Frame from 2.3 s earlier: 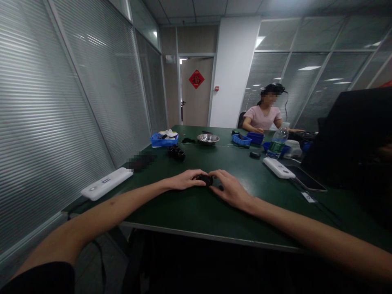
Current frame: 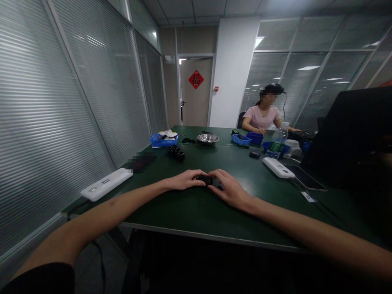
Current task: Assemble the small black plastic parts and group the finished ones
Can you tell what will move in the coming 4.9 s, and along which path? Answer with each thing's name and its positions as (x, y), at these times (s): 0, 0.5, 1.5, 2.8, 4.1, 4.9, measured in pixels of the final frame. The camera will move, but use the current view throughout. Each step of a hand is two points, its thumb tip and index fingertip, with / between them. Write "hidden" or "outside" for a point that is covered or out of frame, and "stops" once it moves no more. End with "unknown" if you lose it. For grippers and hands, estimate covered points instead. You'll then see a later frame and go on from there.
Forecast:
left hand: (206, 184)/(209, 178) (206, 184)/(209, 179) (206, 184)/(210, 178) (205, 177)/(206, 171) (202, 180)/(198, 167) (201, 180)/(198, 167)
right hand: (211, 187)/(208, 179) (212, 188)/(207, 179) (210, 186)/(208, 176) (215, 184)/(212, 175) stops

